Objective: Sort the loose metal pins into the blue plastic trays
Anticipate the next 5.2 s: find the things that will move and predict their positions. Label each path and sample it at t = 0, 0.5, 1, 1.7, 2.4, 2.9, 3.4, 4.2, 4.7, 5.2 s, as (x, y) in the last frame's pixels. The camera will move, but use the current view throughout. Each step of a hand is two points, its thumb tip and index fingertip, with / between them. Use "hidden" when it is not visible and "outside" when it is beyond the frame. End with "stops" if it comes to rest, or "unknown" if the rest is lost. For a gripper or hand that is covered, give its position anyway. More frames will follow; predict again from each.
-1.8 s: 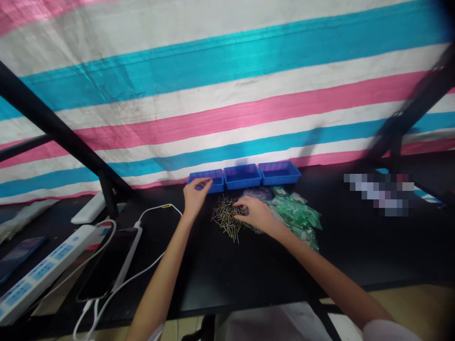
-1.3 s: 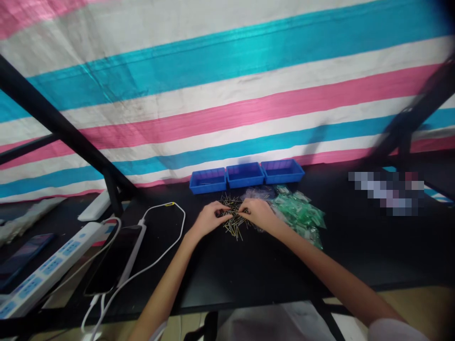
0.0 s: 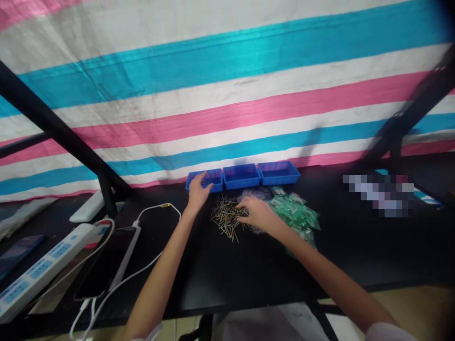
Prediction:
thin metal pin: hidden hidden hidden hidden (230, 200) (229, 200) (223, 200) (203, 195) hidden hidden
left hand: (214, 184)/(210, 172) (238, 215)/(239, 212) (231, 207)/(232, 206) (226, 204)/(227, 196) (230, 205)/(232, 202) (228, 205)/(230, 205) (222, 204)/(222, 202) (205, 196)/(205, 191) (219, 205)/(219, 198) (222, 206)/(223, 205)
right hand: (239, 217)/(238, 209) (238, 213)/(238, 213) (233, 201)/(233, 194) (237, 209)/(236, 205) (229, 202)/(230, 199) (229, 203)/(226, 198) (226, 200)/(224, 200) (223, 217)/(221, 202) (223, 201)/(223, 201) (224, 201)/(220, 195)

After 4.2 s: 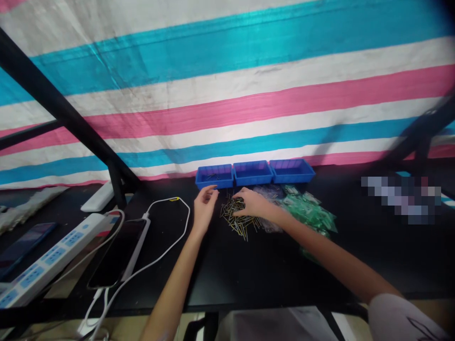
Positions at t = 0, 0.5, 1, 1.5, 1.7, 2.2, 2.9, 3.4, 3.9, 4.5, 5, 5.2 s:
thin metal pin: hidden (234, 196) (234, 198) (225, 189) hidden hidden hidden hidden hidden hidden hidden hidden
brass-colored metal pin: hidden hidden hidden hidden hidden (231, 239) (231, 239) (248, 254) (241, 226) (242, 213) hidden hidden
left hand: (218, 192)/(217, 187) (232, 201)/(232, 194) (236, 202)/(236, 202) (225, 188)/(224, 186) (225, 175)/(216, 164) (240, 212)/(239, 207) (238, 203)/(238, 202) (222, 178)/(215, 164) (239, 220)/(239, 219) (240, 212)/(239, 211) (224, 207)/(218, 202) (217, 212)/(215, 212)
right hand: (235, 214)/(232, 198) (236, 198)/(235, 197) (238, 198)/(234, 192) (238, 198)/(235, 188) (243, 222)/(238, 198) (244, 209)/(242, 208) (242, 204)/(240, 205) (249, 251)/(238, 241) (244, 231)/(242, 232) (248, 214)/(245, 213) (301, 249)/(297, 233) (311, 250)/(309, 240)

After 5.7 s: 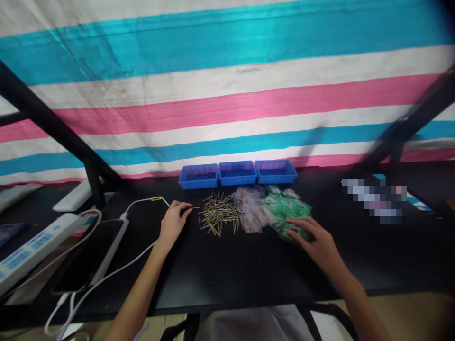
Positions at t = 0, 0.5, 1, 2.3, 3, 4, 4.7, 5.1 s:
thin metal pin: hidden (227, 219) (218, 215) (221, 213) (215, 194) (200, 162) hidden hidden
left hand: (191, 209)/(192, 206) (223, 221)/(223, 219) (216, 217)/(216, 217) (223, 217)/(222, 216) (213, 195)/(212, 194) (202, 161)/(200, 161) (221, 193)/(221, 191) (215, 202)/(215, 198)
right hand: (291, 232)/(288, 223) (235, 218)/(231, 209) (217, 223)/(217, 225) (223, 210)/(220, 211) (228, 203)/(226, 204) (237, 194)/(235, 196) (229, 195)/(225, 193) (220, 195)/(218, 194)

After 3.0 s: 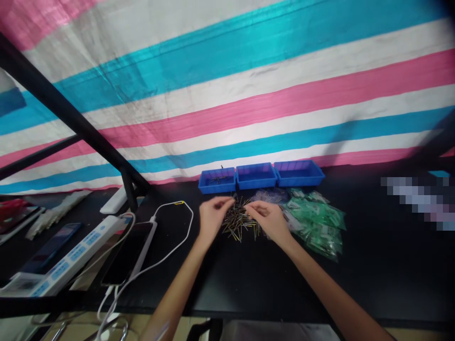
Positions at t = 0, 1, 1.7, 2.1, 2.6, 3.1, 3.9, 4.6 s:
thin metal pin: (234, 199) (217, 166) hidden hidden hidden hidden hidden hidden
thin metal pin: hidden hidden (242, 198) (236, 202) (226, 191) hidden hidden hidden
left hand: (232, 200)/(231, 198) (220, 165)/(218, 165) (240, 199)/(240, 196) (235, 208)/(235, 203) (222, 199)/(213, 188) (217, 190)/(210, 184) (233, 201)/(235, 196) (229, 201)/(229, 197)
right hand: (248, 208)/(246, 209) (257, 199)/(254, 201) (249, 200)/(245, 198) (240, 201)/(237, 200) (227, 193)/(226, 191) (231, 220)/(232, 205) (232, 195)/(230, 203) (230, 193)/(230, 198)

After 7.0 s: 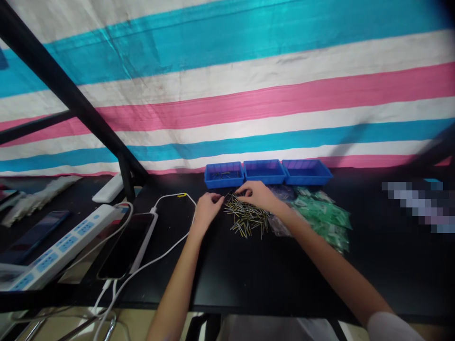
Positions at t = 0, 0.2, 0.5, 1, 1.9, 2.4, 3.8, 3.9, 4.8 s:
left hand: (225, 197)/(223, 197) (233, 201)/(232, 200) (233, 198)/(233, 194) (242, 200)/(242, 198) (241, 196)/(239, 193) (230, 195)/(225, 186) (245, 202)/(247, 199) (249, 203)/(250, 202) (246, 197)/(250, 200)
right hand: (238, 197)/(235, 192) (243, 203)/(241, 202) (244, 196)/(243, 197) (240, 194)/(238, 193) (244, 199)/(241, 200) (241, 186)/(238, 185) (249, 200)/(247, 198) (252, 197)/(249, 191) (244, 204)/(239, 203)

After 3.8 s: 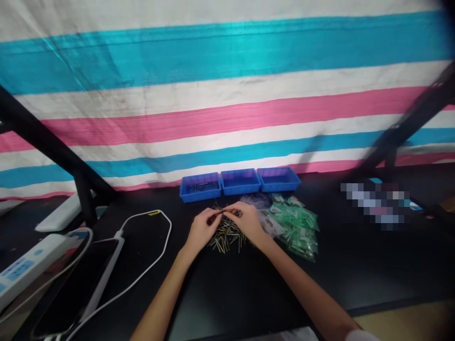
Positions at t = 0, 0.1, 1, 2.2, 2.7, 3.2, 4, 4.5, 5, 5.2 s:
small bunch of metal pins: (223, 211) (226, 212) (221, 208) (218, 214) (224, 204) (206, 191) hidden hidden hidden hidden
left hand: (222, 216)/(224, 212) (225, 217)/(227, 215) (220, 211)/(226, 213) (218, 211)/(217, 212) (203, 203)/(201, 197) (191, 204)/(189, 198) (210, 215)/(209, 220) (216, 213)/(217, 213) (226, 220)/(227, 218) (224, 218)/(226, 215)
right hand: (226, 214)/(224, 211) (227, 210)/(225, 204) (219, 219)/(215, 218) (221, 218)/(219, 220) (229, 206)/(224, 204) (210, 198)/(207, 191) (227, 228)/(227, 214) (227, 217)/(227, 218) (226, 215)/(224, 214) (227, 212)/(225, 211)

